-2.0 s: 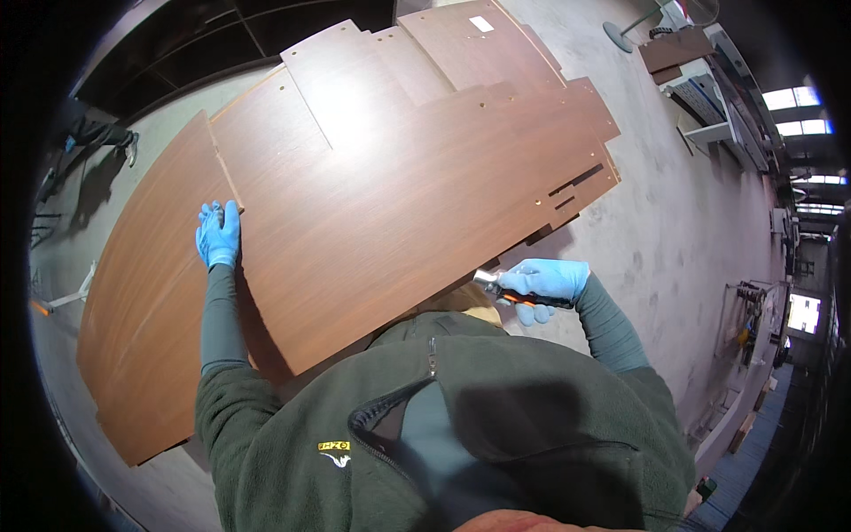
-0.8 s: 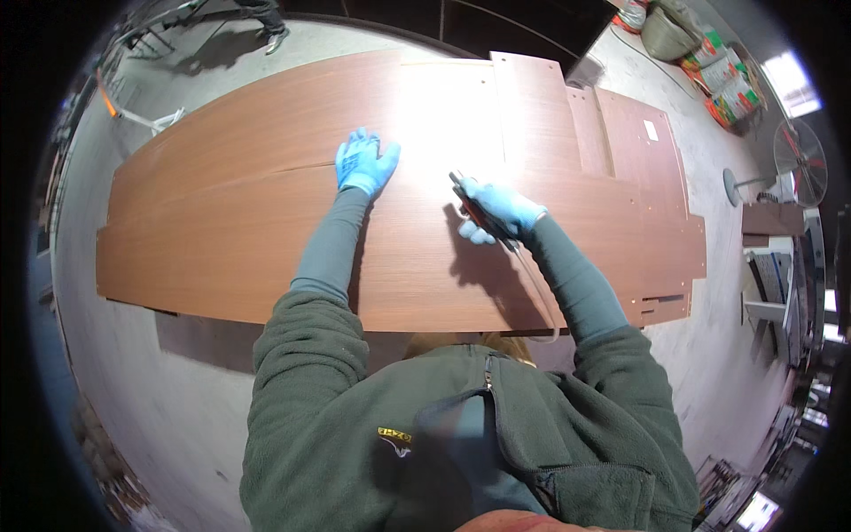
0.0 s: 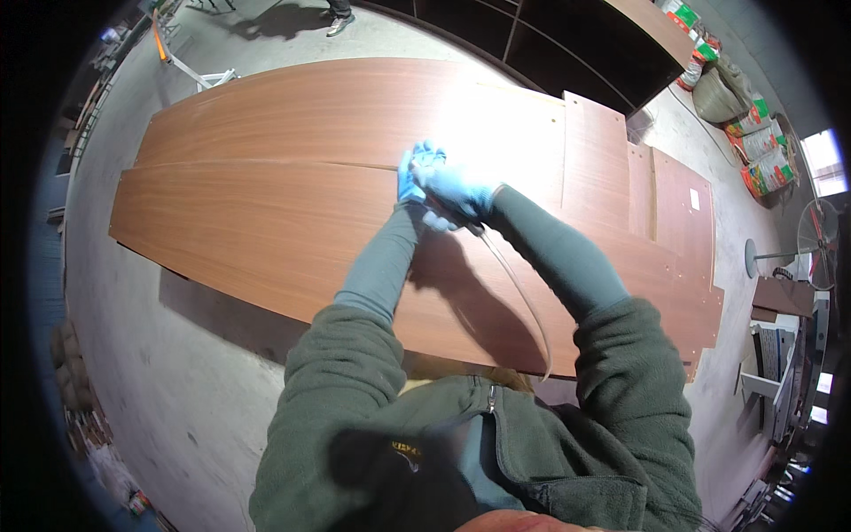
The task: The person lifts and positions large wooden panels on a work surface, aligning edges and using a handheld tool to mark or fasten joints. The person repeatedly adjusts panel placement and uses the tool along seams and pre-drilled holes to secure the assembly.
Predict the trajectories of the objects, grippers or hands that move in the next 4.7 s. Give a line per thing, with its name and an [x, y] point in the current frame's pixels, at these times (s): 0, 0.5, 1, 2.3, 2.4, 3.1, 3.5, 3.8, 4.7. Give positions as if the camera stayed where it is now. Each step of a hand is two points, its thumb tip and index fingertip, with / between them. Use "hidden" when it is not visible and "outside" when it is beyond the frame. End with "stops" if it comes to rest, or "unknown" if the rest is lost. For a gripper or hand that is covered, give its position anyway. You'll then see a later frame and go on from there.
air blow gun with orange trigger: [445, 197] [427, 161] [508, 245] [241, 150] [247, 142] [130, 238] [126, 206] [149, 155] [193, 218]
left hand: [455, 177]/[438, 152] [463, 177]/[449, 166] [462, 168]/[439, 149] [194, 240]/[185, 227] [185, 238]/[176, 227] [171, 231]/[163, 224] [161, 226]/[151, 217] stops
right hand: [414, 172]/[427, 193] [414, 136]/[411, 157] [499, 223]/[493, 246] [221, 153]/[236, 162] [231, 136]/[244, 145] [129, 240]/[134, 235] [127, 215]/[130, 209] [150, 172]/[151, 162] [188, 212]/[189, 219]

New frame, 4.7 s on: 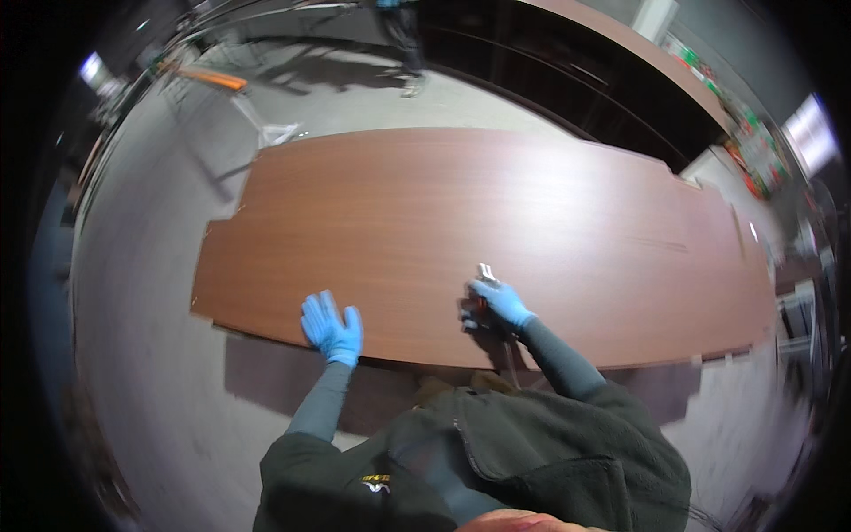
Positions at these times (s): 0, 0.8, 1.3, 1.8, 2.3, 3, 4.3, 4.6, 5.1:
air blow gun with orange trigger: [487, 290] [485, 292] [488, 291] [578, 327] stops
left hand: [349, 310]/[322, 294] [348, 309]/[322, 293] [346, 308]/[313, 295] [326, 323]/[303, 348] [325, 323]/[305, 350] [323, 320]/[302, 348] stops
right hand: [473, 282]/[472, 291] [472, 281]/[470, 288] [473, 287]/[474, 288] [566, 313]/[563, 320] [577, 317]/[580, 326] [576, 315]/[573, 321] [574, 316]/[575, 322] [576, 316]/[571, 320] [575, 316]/[567, 320]

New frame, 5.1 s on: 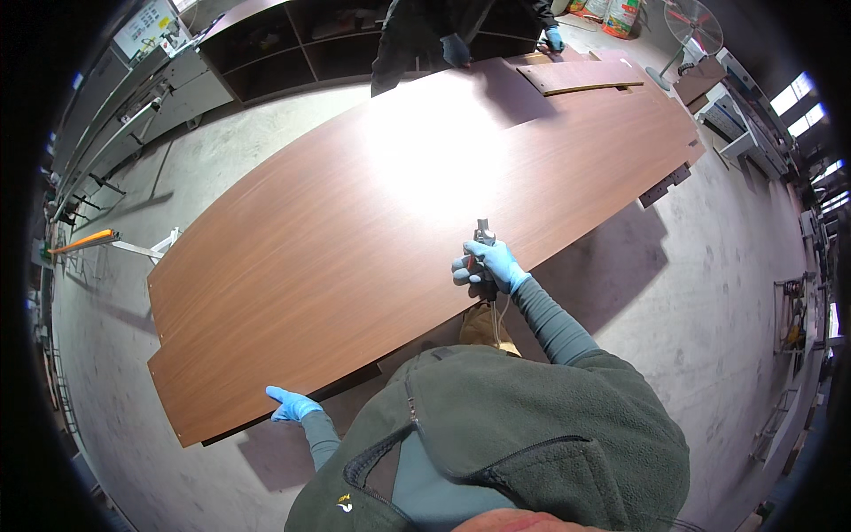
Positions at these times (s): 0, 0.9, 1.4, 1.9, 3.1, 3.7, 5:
air blow gun with orange trigger: [481, 250] [611, 175] [617, 173] [633, 150] stops
long narrow wooden board with white label: [585, 77] [585, 77] [606, 71] [600, 78] [605, 88] stops
left hand: [267, 385]/[275, 416] [488, 157]/[465, 126] [566, 93]/[547, 72] [569, 89]/[547, 70] [584, 95]/[563, 82] [542, 156]/[515, 141] [530, 162]/[505, 147]
right hand: [467, 243]/[464, 251] [600, 166]/[598, 173] [608, 168]/[610, 173] [627, 146]/[624, 153] [625, 149]/[626, 154] [622, 145]/[620, 153] [623, 149]/[619, 156]

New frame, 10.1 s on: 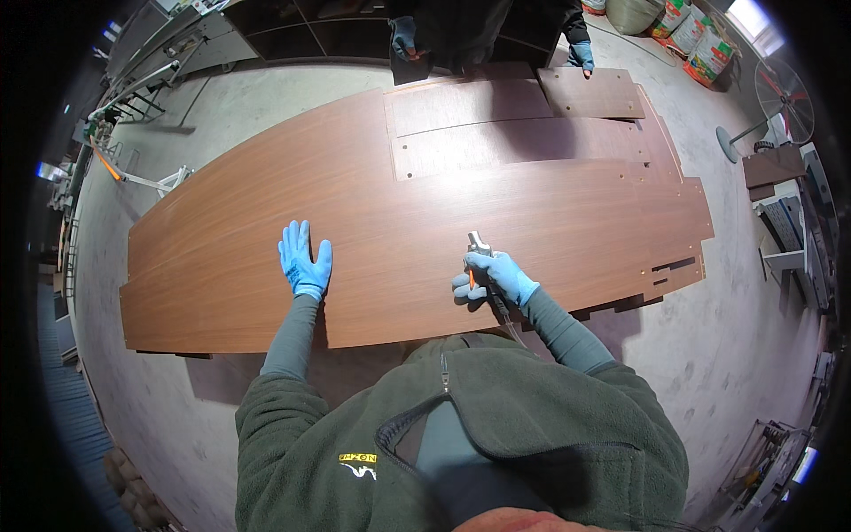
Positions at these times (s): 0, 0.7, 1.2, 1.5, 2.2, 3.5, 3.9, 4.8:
air blow gun with orange trigger: [479, 262] [478, 262] [474, 197] [504, 141] [602, 134] [571, 156] [490, 201] [429, 156]
long wide wooden panel with slots: [335, 266] [335, 266] [335, 266] [335, 266] [335, 266] [335, 266] [335, 266] [289, 265]
left hand: [326, 244]/[305, 222] [326, 244]/[305, 222] [339, 229]/[319, 204] [465, 149]/[457, 116] [552, 102]/[553, 84] [457, 100]/[448, 86] [271, 273]/[237, 272] [253, 322]/[264, 334]
right hand: [468, 257]/[469, 263] [467, 257]/[466, 265] [460, 186]/[460, 202] [491, 124]/[489, 135] [587, 127]/[589, 130] [561, 168]/[563, 171] [485, 213]/[490, 215] [424, 167]/[430, 168]

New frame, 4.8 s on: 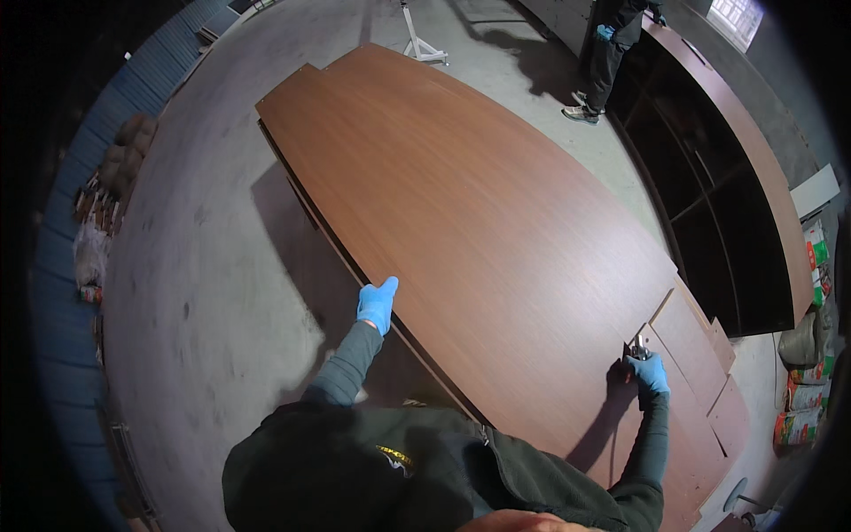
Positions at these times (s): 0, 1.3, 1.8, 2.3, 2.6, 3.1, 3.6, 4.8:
air blow gun with orange trigger: [637, 356] [694, 294] [677, 296] [671, 298] [676, 317] [614, 483] [605, 510] outside
long wide wooden panel with slots: [465, 273] [539, 232] [595, 287] [604, 299] [539, 232] stops
left hand: [393, 277]/[386, 290] [494, 237]/[473, 243] [544, 265]/[551, 223] [538, 260]/[548, 221] [540, 259]/[549, 220] [557, 349]/[568, 308] [555, 387]/[572, 350] unknown
right hand: [627, 358]/[627, 363] [684, 291]/[686, 298] [673, 295]/[672, 298] [666, 294]/[668, 304] [671, 324]/[665, 324] [621, 469]/[616, 478] [608, 501]/[606, 504] [635, 526]/[631, 527]

